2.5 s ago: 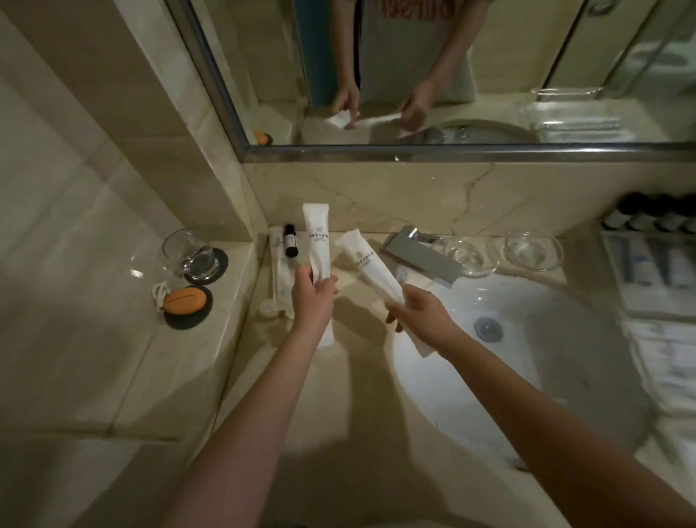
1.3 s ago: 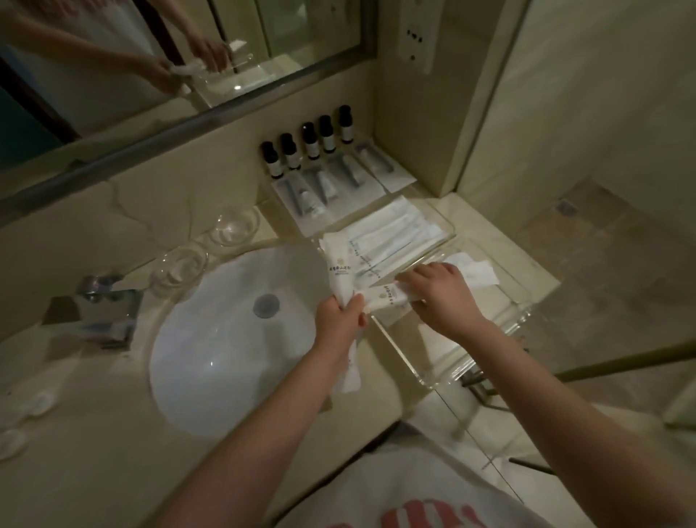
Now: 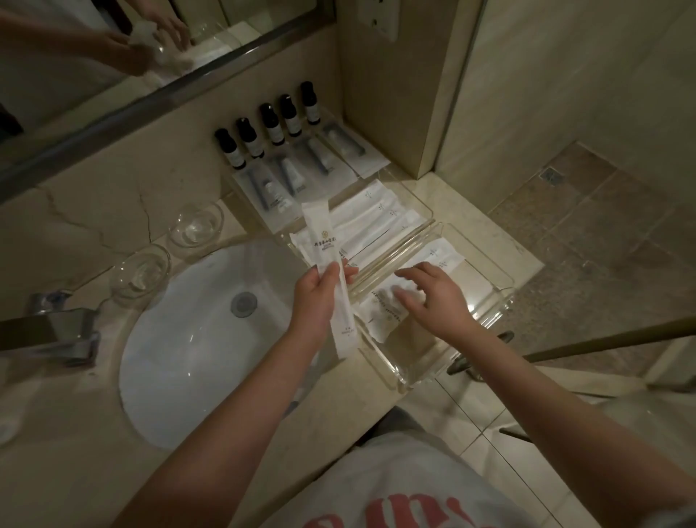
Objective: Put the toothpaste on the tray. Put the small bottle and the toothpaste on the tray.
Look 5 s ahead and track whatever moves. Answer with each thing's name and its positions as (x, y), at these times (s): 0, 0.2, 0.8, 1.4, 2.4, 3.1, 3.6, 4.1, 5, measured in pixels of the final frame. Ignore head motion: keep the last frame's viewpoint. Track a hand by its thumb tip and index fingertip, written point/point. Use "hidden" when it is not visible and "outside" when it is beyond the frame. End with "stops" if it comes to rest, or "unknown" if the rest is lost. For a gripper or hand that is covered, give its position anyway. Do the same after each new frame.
white toothpaste packet: (332, 278) (335, 256) (383, 265) (435, 306) (428, 309) (363, 346) stops
left hand: (336, 266)/(351, 263) (339, 245)/(353, 237) (350, 261)/(350, 266) (408, 319)/(402, 336) (391, 326)/(393, 320) (200, 355)/(184, 337) outside outside outside
right hand: (397, 289)/(395, 273) (353, 295)/(351, 303) (421, 266)/(420, 260) (447, 313)/(433, 296) (440, 303)/(442, 290) (275, 328)/(266, 297) (73, 419)/(55, 397) outside outside

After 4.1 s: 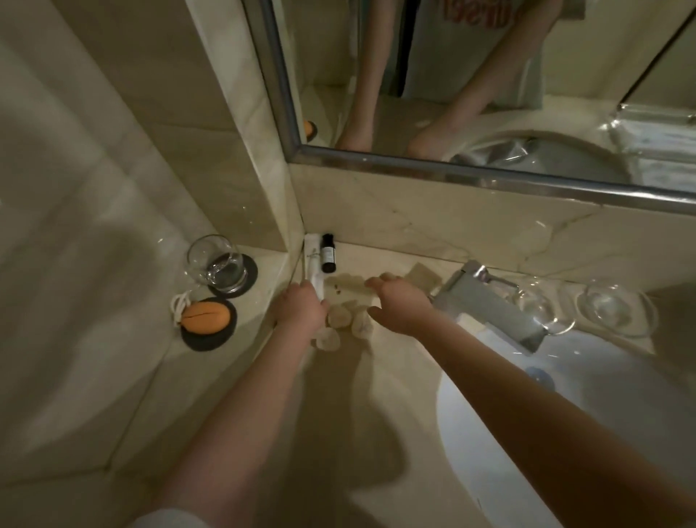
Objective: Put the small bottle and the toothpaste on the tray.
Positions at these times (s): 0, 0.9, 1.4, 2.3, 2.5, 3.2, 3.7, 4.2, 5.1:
white toothpaste packet: (313, 274) (308, 279) (372, 286) outside outside outside outside outside outside
small dark bottle with white label: (328, 253) (338, 245) (438, 275) outside outside outside outside outside outside
left hand: (325, 299)/(308, 294) (311, 285)/(310, 285) (384, 305)/(382, 305) outside outside outside outside outside outside
right hand: (370, 307)/(368, 281) (340, 251)/(342, 250) (431, 289)/(441, 270) outside outside outside outside outside outside

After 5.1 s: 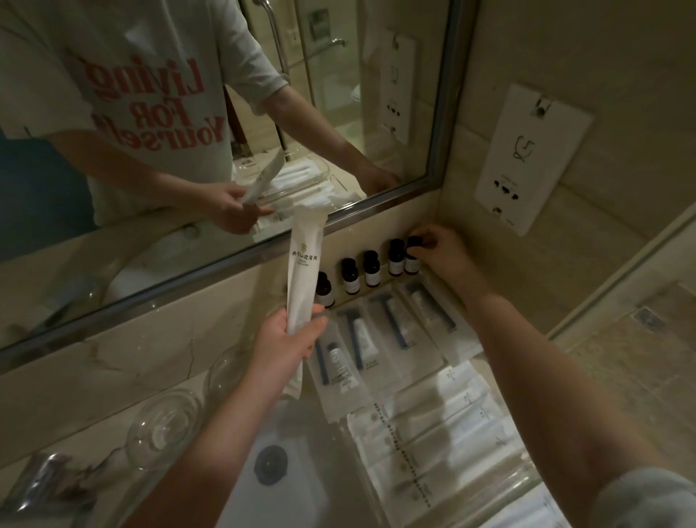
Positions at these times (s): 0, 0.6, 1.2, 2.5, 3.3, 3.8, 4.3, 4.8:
white toothpaste packet: (300, 296) (289, 301) (286, 302) (283, 305) (279, 306) (266, 309) (257, 313) (257, 314)
left hand: (322, 316)/(323, 306) (312, 321)/(311, 309) (309, 322)/(308, 312) (306, 324)/(306, 313) (303, 326)/(301, 314) (291, 330)/(290, 320) (282, 330)/(280, 321) (281, 331)/(279, 322)
right hand: (409, 251)/(409, 238) (392, 256)/(394, 244) (389, 263)/(387, 245) (408, 252)/(403, 237) (410, 255)/(406, 230) (353, 262)/(350, 241) (346, 266)/(341, 259) (345, 267)/(341, 264)

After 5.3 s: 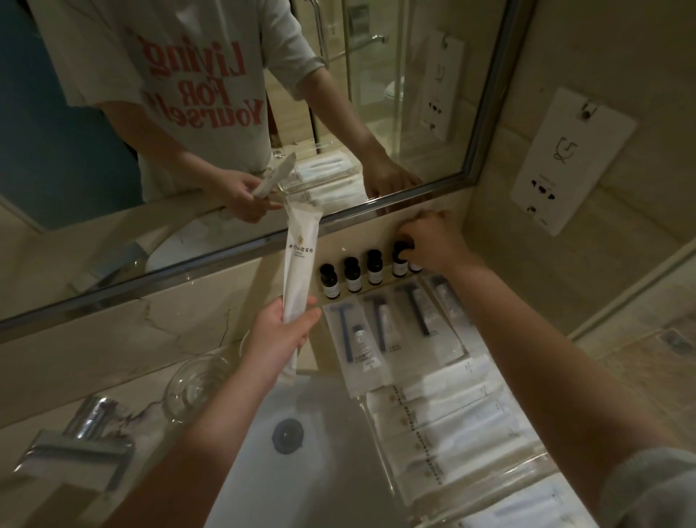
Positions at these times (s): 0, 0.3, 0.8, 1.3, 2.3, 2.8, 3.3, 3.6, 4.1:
white toothpaste packet: (296, 287) (296, 288) (295, 289) (335, 345) outside outside outside outside outside
left hand: (317, 306)/(316, 298) (318, 305)/(315, 298) (317, 308)/(315, 299) (350, 351)/(347, 359) outside/(459, 527) outside outside outside outside
right hand: (400, 248)/(398, 239) (397, 249)/(393, 241) (397, 249)/(392, 242) (414, 288)/(411, 272) outside outside outside outside outside

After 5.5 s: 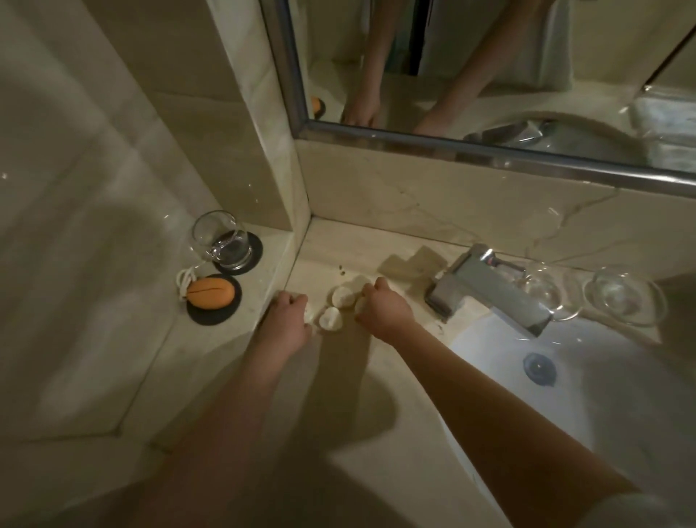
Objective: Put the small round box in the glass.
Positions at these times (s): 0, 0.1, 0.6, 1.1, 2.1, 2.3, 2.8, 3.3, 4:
small round white box: (306, 315) (306, 314) (356, 322) (603, 356) (613, 293) (611, 294) (612, 289) stops
small round white box: (362, 306) (362, 308) (421, 342) (648, 361) (657, 300) (648, 302) (641, 294) stops
left hand: (310, 326)/(304, 299) (311, 323)/(305, 300) (370, 332)/(354, 304) (633, 373)/(600, 334) (629, 302)/(606, 275) (613, 305)/(616, 278) (618, 298)/(604, 272) (633, 288)/(613, 262) (422, 338)/(405, 312)
right hand: (359, 311)/(367, 294) (359, 314)/(365, 298) (414, 355)/(420, 340) (639, 367)/(648, 357) (660, 300)/(656, 283) (651, 313)/(642, 281) (642, 303)/(639, 272) (668, 306)/(668, 277) (480, 367)/(471, 335)

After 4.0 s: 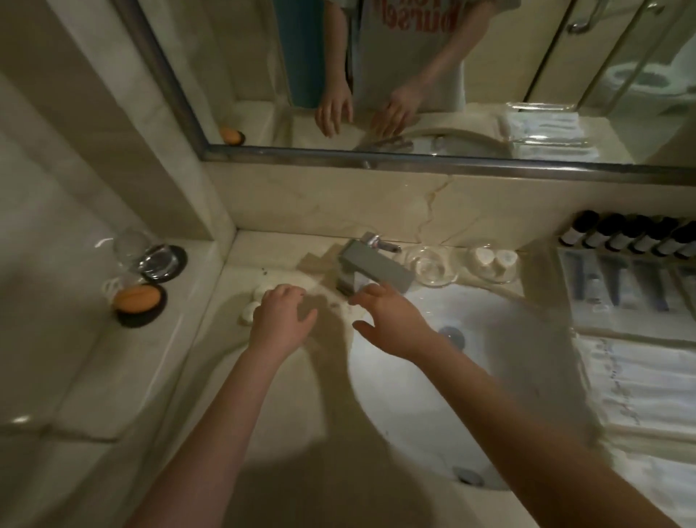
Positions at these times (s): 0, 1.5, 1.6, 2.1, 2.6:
small round white box: (250, 314) (294, 269) (319, 259) (437, 245) (423, 262)
small round white box: (262, 293) (340, 251) (373, 248) (461, 256) (451, 260)
left hand: (314, 308)/(302, 291) (301, 273)/(297, 261) (330, 256)/(327, 255) (442, 242)/(439, 235) (418, 253)/(419, 250)
right hand: (356, 322)/(351, 300) (338, 260)/(333, 247) (367, 257)/(367, 245) (458, 256)/(459, 251) (448, 258)/(449, 254)

